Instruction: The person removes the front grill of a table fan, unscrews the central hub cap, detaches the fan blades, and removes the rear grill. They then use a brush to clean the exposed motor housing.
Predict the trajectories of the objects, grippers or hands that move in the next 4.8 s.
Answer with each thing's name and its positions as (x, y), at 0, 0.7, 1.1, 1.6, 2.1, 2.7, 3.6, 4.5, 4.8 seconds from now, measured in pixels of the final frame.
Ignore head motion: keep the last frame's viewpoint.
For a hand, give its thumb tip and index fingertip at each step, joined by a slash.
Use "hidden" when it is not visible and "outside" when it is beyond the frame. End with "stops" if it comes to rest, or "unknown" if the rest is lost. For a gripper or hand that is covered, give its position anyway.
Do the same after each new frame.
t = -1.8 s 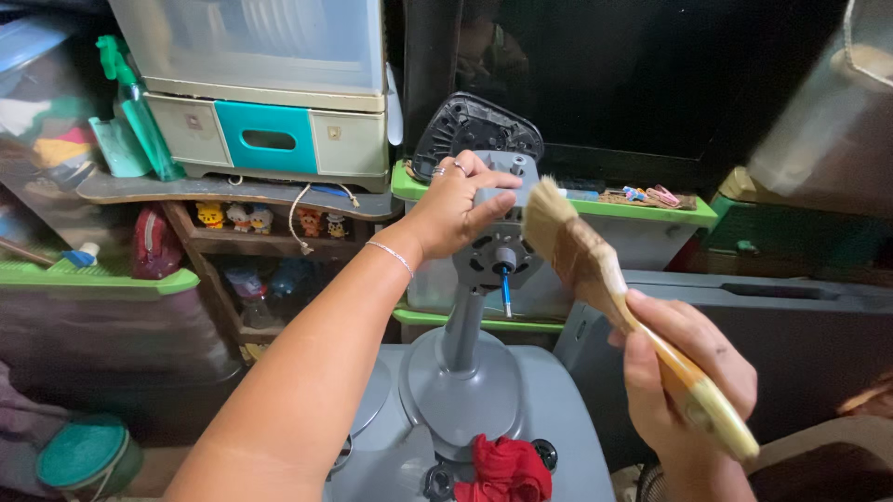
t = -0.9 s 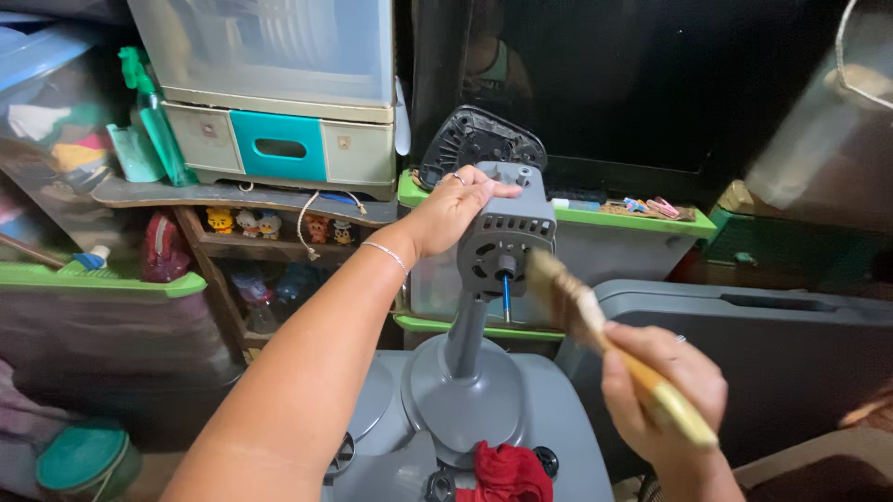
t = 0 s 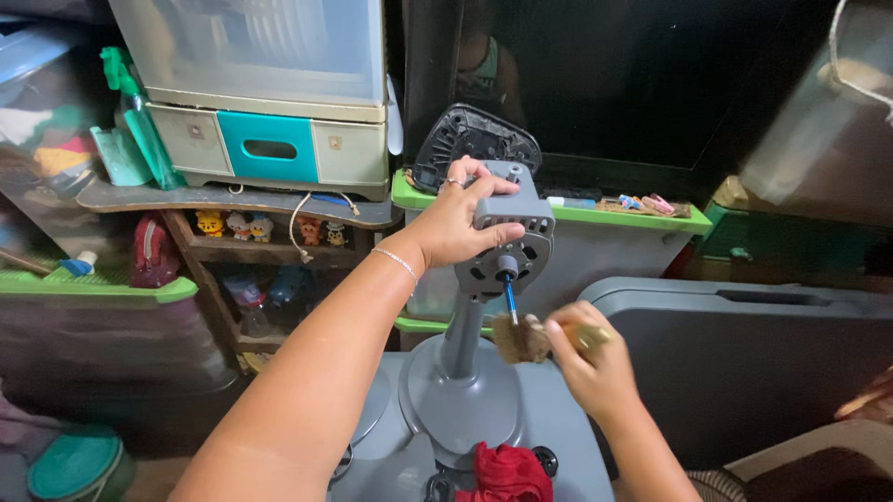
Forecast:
wooden-handled paintbrush: (547, 336) (498, 327) (591, 306) (588, 265) (523, 315) (532, 293) (587, 271) (560, 306) (603, 297)
left hand: (517, 236)/(513, 193) (513, 213)/(503, 189) (477, 165)/(503, 184) (480, 192)/(502, 181) (485, 192)/(506, 177) stops
right hand: (550, 328)/(551, 331) (485, 328)/(490, 314) (596, 283)/(582, 289) (599, 269)/(594, 250) (523, 320)/(524, 304) (532, 322)/(538, 295) (587, 298)/(589, 272) (554, 329)/(556, 309) (593, 310)/(596, 294)

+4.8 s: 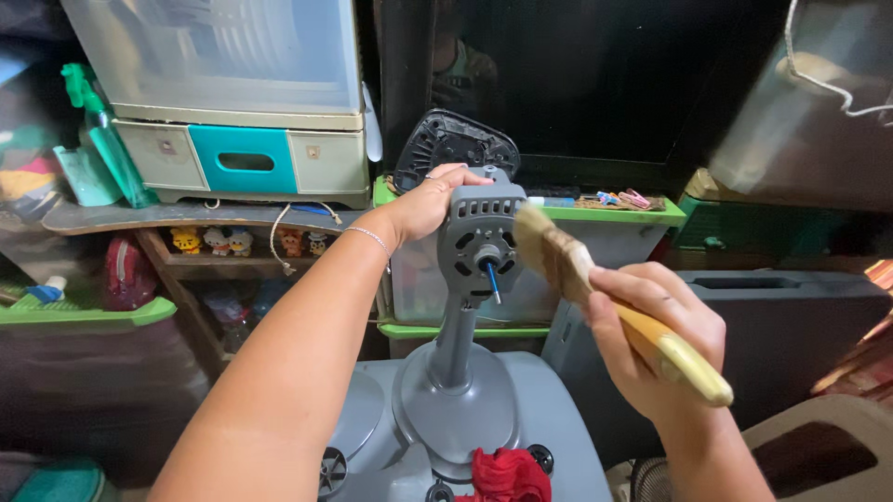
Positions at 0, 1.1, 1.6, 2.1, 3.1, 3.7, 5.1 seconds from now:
wooden-handled paintbrush: (597, 287) (556, 316) (539, 346) (562, 340) (515, 298) (606, 263) (614, 250)
left hand: (474, 200)/(490, 187) (473, 199)/(489, 187) (472, 196)/(488, 186) (471, 195)/(489, 186) (473, 199)/(490, 192) (468, 191)/(487, 178) (531, 297)/(441, 210)
right hand: (588, 301)/(590, 285) (555, 322)/(558, 308) (541, 339)/(544, 331) (559, 342)/(557, 336) (522, 325)/(525, 298) (596, 265)/(602, 250) (603, 270)/(605, 237)

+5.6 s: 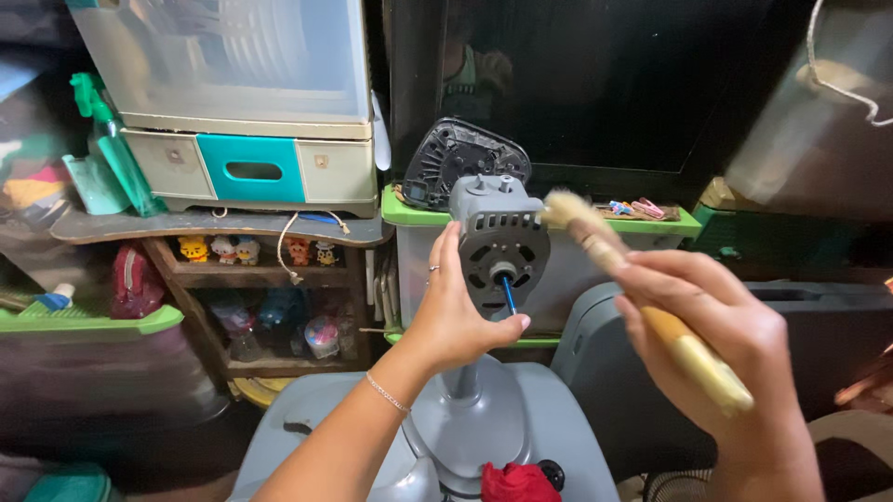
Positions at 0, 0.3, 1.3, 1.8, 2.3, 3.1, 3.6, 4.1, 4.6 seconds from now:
wooden-handled paintbrush: (628, 282) (567, 297) (581, 357) (586, 352) (613, 317) (560, 327) (562, 312) (546, 300) (540, 299)
left hand: (522, 325)/(446, 224) (518, 327)/(446, 223) (512, 331)/(451, 226) (462, 376)/(438, 275) (433, 305)/(415, 211) (448, 289)/(487, 197) stops
right hand: (610, 304)/(605, 268) (573, 336)/(554, 291) (578, 360)/(581, 344) (582, 342)/(582, 330) (608, 315)/(612, 308) (563, 347)/(568, 329) (559, 334)/(562, 322) (543, 323)/(551, 306) (540, 316)/(548, 296)

